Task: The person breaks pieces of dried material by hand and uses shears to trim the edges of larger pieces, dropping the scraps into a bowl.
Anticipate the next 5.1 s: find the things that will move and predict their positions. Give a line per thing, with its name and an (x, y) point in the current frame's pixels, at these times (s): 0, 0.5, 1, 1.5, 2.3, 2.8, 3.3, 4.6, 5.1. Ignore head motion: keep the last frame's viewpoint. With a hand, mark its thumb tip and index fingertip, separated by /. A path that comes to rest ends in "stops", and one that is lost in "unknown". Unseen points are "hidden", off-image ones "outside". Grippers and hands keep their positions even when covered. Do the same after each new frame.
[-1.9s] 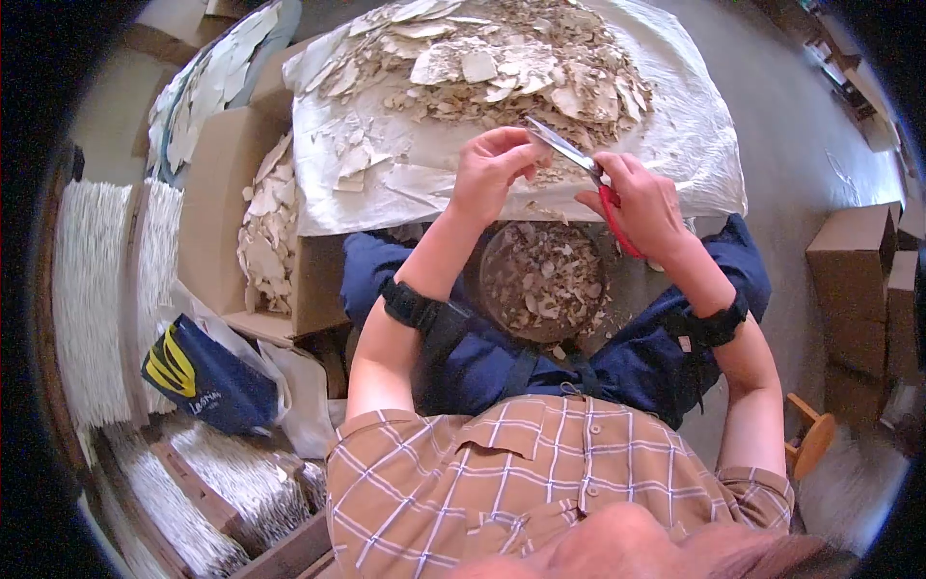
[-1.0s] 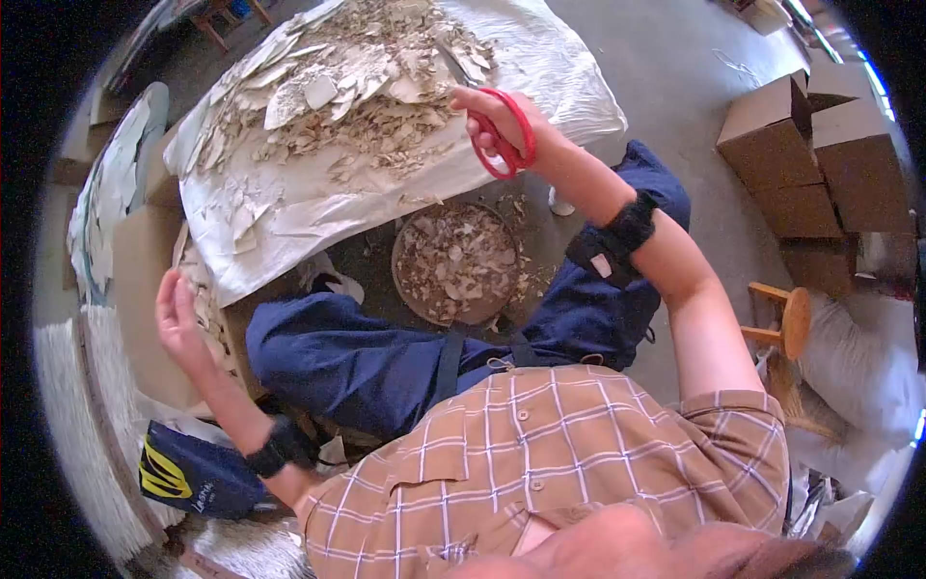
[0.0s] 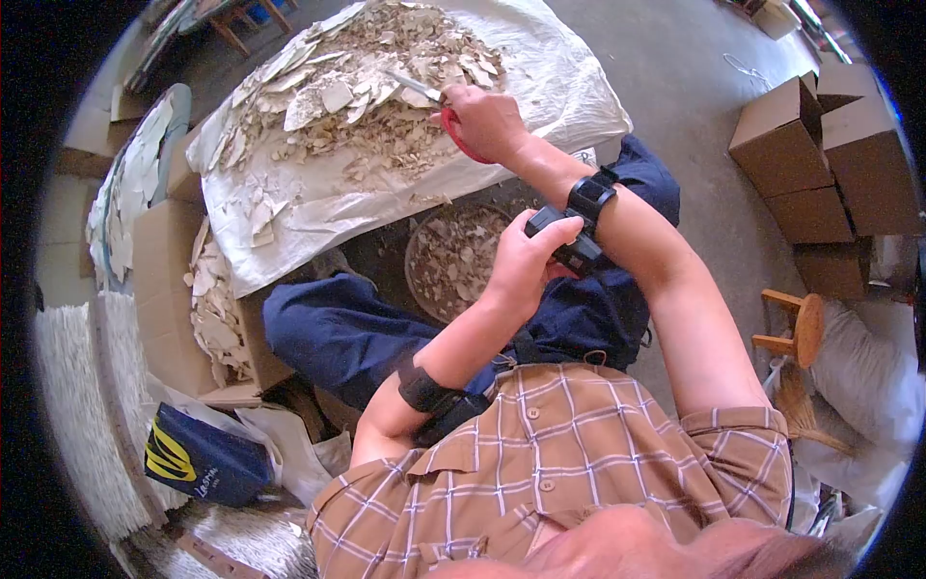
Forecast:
red-handled shears: (447, 110) (437, 149) (496, 65) (478, 83) (519, 100) (508, 101) (523, 87) (494, 96) (512, 94)
left hand: (575, 220)/(567, 215) (583, 220)/(578, 217) (522, 192)/(553, 187) (601, 236)/(615, 217) (509, 198)/(517, 194) (340, 114)/(348, 112) (404, 133)/(398, 130) (411, 143)/(405, 129) (413, 124)/(411, 125)
right hand: (433, 116)/(450, 98) (438, 153)/(441, 141) (483, 32)/(470, 48) (473, 39)/(458, 53) (517, 69)/(506, 79) (495, 78)/(487, 84) (512, 67)/(496, 73) (476, 86)/(470, 92) (496, 81)/(486, 86)

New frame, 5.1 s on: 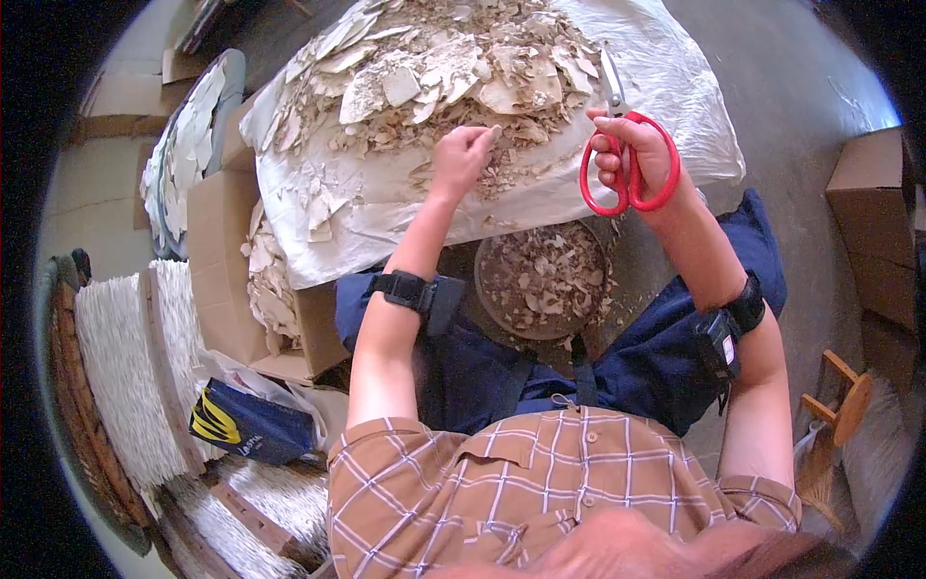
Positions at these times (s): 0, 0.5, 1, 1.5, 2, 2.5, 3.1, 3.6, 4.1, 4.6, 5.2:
red-handled shears: (622, 135) (594, 148) (573, 144) (563, 149) (567, 172) (578, 168) (648, 130) (646, 129) (654, 134) stops
small beige dried chip: (495, 132) (489, 144) (528, 163) (520, 181) (460, 172) hidden hidden hidden hidden hidden hidden
left hand: (492, 134)/(490, 133) (480, 147)/(486, 142) (516, 173)/(519, 163) (520, 187)/(525, 186) (449, 174)/(460, 172) (335, 214)/(340, 205) (345, 422)/(313, 405) (392, 201)/(388, 177) (492, 172)/(486, 156) (414, 191)/(401, 164) (461, 186)/(461, 179)
right hand: (603, 116)/(588, 115) (569, 139)/(562, 138) (539, 162)/(544, 133) (527, 176)/(529, 146) (539, 202)/(537, 173) (563, 177)/(562, 154) (648, 140)/(654, 120) (658, 139)/(659, 128) (573, 171)/(560, 155) (534, 176)/(505, 150) (516, 227)/(491, 210)

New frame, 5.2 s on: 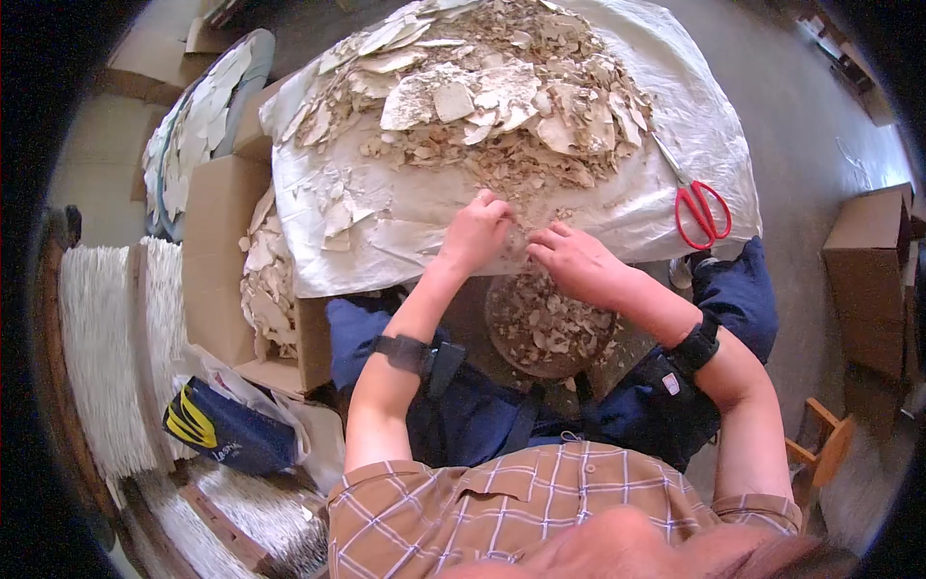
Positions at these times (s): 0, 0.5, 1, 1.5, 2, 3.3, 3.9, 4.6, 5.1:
narrow white dried piece: hidden hidden hidden (557, 189) (528, 180) (519, 183) (479, 178) hidden hidden
left hand: (506, 218)/(506, 211) (522, 245)/(518, 223) (487, 201)/(488, 178) (501, 211)/(496, 191) (512, 191)/(511, 181) (532, 193)/(532, 191) (480, 180)/(491, 183) (476, 183)/(478, 168) (504, 161)/(512, 162)
right hand: (557, 268)/(535, 248) (564, 245)/(546, 223) (586, 198)/(571, 174) (589, 203)/(573, 187) (570, 193)/(564, 178) (545, 195)/(545, 199) (539, 192)/(536, 203) (577, 200)/(571, 187) (565, 187)/(562, 184)

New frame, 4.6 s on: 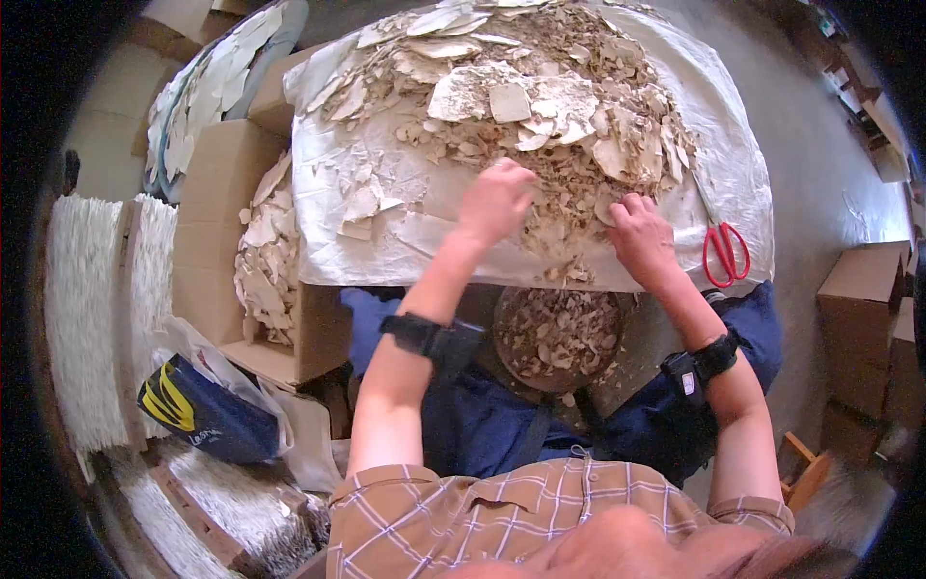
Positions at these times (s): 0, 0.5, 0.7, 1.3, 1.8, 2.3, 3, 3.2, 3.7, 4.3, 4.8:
large ragged dried slice: (605, 210) (604, 210) (609, 211) (590, 204) (593, 213) (574, 204) (589, 215) (576, 208) (579, 227) (521, 215) hidden
left hand: (528, 192)/(531, 177) (563, 175)/(568, 177) (547, 202)/(545, 194) (585, 190)/(587, 193) (595, 219)/(594, 215) (568, 207)/(574, 201) (591, 222)/(589, 218) (576, 216)/(572, 213) (600, 232)/(592, 226) (528, 196)/(533, 200) (276, 236)/(282, 227)
right hand: (622, 226)/(618, 212) (619, 213)/(613, 208) (624, 201)/(611, 199) (612, 200)/(600, 203) (598, 229)/(593, 243) (636, 204)/(617, 210) (603, 229)/(608, 228) (602, 227)/(604, 238) (618, 208)/(600, 191) (595, 274)/(589, 264) (618, 224)/(600, 192)

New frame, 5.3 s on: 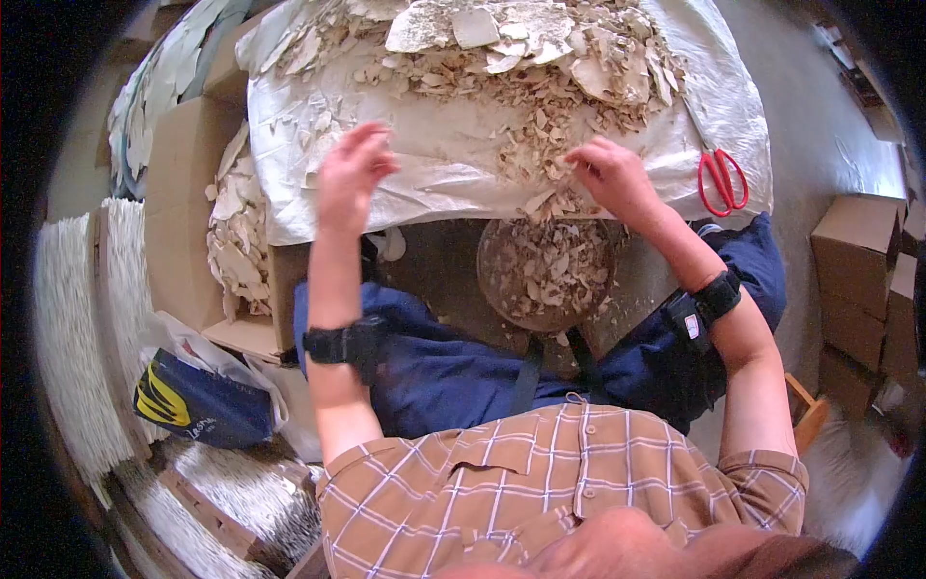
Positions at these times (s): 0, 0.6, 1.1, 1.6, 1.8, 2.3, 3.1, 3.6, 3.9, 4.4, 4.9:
left hand: (374, 138)/(378, 125) (529, 156)/(531, 122) (540, 132)/(538, 103) (553, 181)/(555, 165) (553, 218)/(556, 210) (548, 127)/(548, 97) (542, 171)/(540, 149) (551, 133)/(544, 120) (557, 141)/(559, 138) (564, 126)/(563, 122) (557, 120)/(554, 116)
right hand: (586, 169)/(575, 162) (580, 165)/(554, 130) (611, 157)/(594, 125) (590, 200)/(566, 173) (594, 233)/(569, 215) (584, 139)/(566, 108) (563, 123)/(556, 87) (572, 147)/(553, 132) (579, 125)/(570, 122) (583, 129)/(575, 128) (578, 128)/(582, 124)

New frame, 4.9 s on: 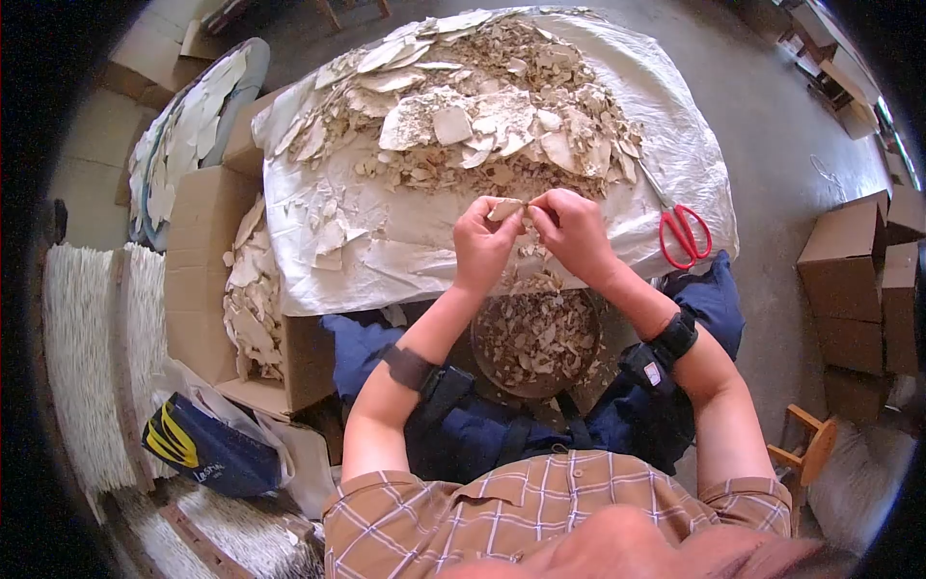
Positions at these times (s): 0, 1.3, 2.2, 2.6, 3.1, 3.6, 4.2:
oval tan dried slice: (506, 210) (499, 208) (508, 220) (511, 223) (467, 211) hidden hidden
left hand: (516, 208)/(514, 205) (512, 210)/(515, 207) (523, 225)/(519, 225) (528, 228)/(528, 225) (481, 213)/(482, 212) (314, 225)/(317, 218) (498, 195)/(498, 191)
right hand: (533, 213)/(537, 208) (536, 216)/(527, 218) (532, 223)/(533, 221) (535, 226)/(543, 225) (545, 223)/(546, 230) (542, 306)/(529, 300) (559, 276)/(556, 273)

